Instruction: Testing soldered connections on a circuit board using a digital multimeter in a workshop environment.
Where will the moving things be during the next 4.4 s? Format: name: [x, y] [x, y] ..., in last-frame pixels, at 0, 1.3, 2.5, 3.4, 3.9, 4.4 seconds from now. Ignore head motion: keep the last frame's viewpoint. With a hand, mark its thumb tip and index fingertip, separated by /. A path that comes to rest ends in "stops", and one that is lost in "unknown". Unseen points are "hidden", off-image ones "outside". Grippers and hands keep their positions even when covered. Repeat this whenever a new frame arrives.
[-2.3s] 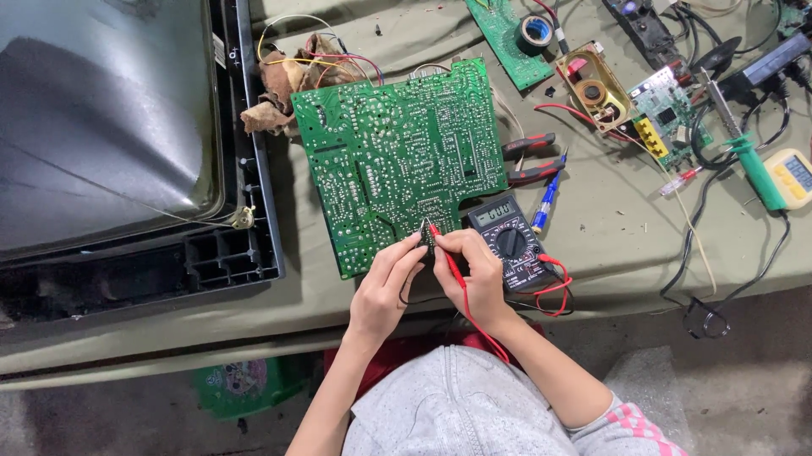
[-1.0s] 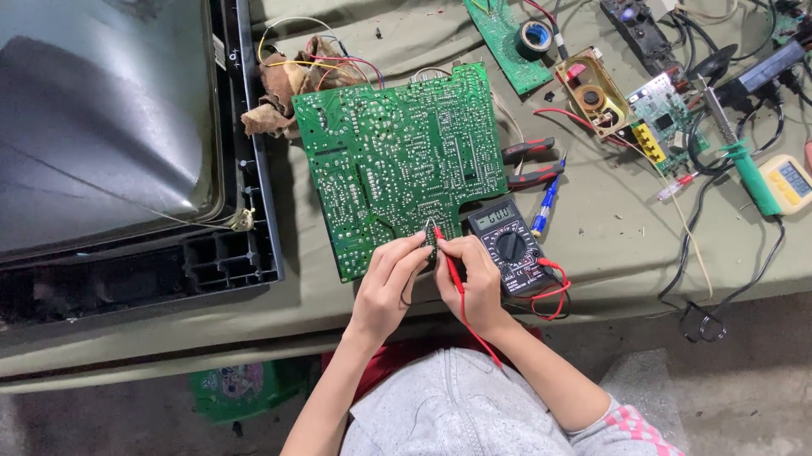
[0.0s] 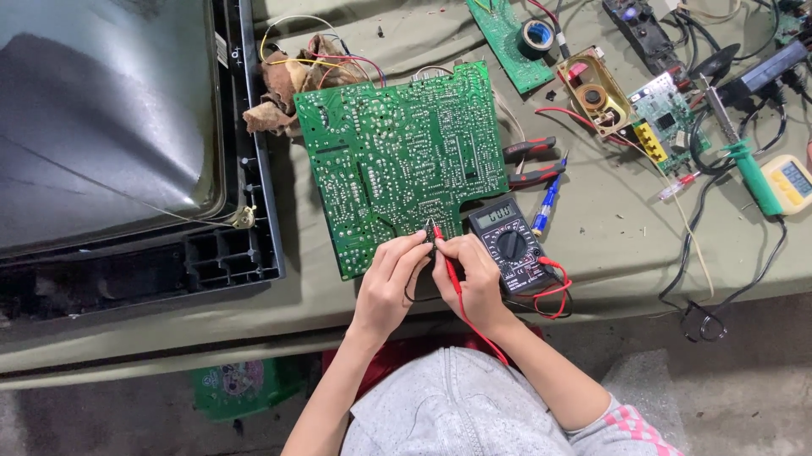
black multimeter probe: [429, 246] [432, 246] [435, 244] [435, 244] [423, 238] [414, 231]
right hand: [438, 251]/[438, 252] [443, 251]/[440, 250] [442, 248]/[442, 247] [442, 247]/[442, 249] [438, 248]/[435, 243] [435, 250]/[425, 232]

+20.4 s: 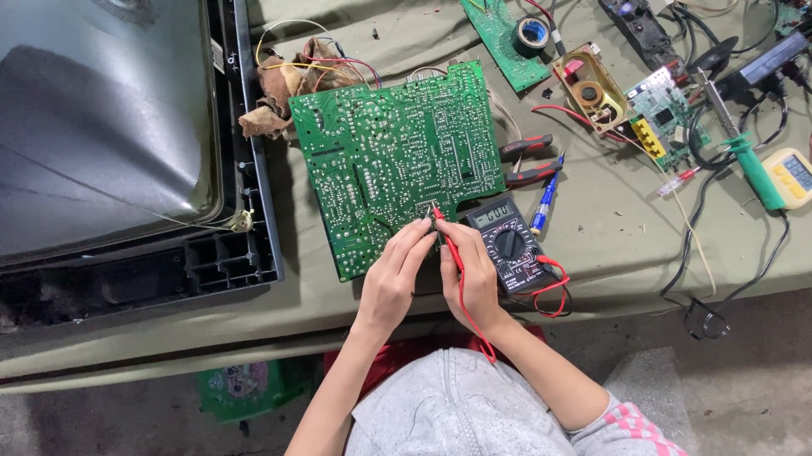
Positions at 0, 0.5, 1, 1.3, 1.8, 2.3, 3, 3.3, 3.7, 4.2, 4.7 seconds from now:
red multimeter probe: [449, 241] [449, 239] [450, 239] [450, 240] [451, 241] [459, 277] [461, 263] stops
black multimeter probe: [433, 227] [431, 225] [432, 225] [431, 225] [432, 230] [414, 262] [411, 261] [417, 261] stops
left hand: [422, 245]/[434, 231] [422, 244]/[433, 230] [424, 243]/[432, 230] [424, 243]/[431, 229] [425, 246]/[431, 234] [424, 257]/[426, 248] stops

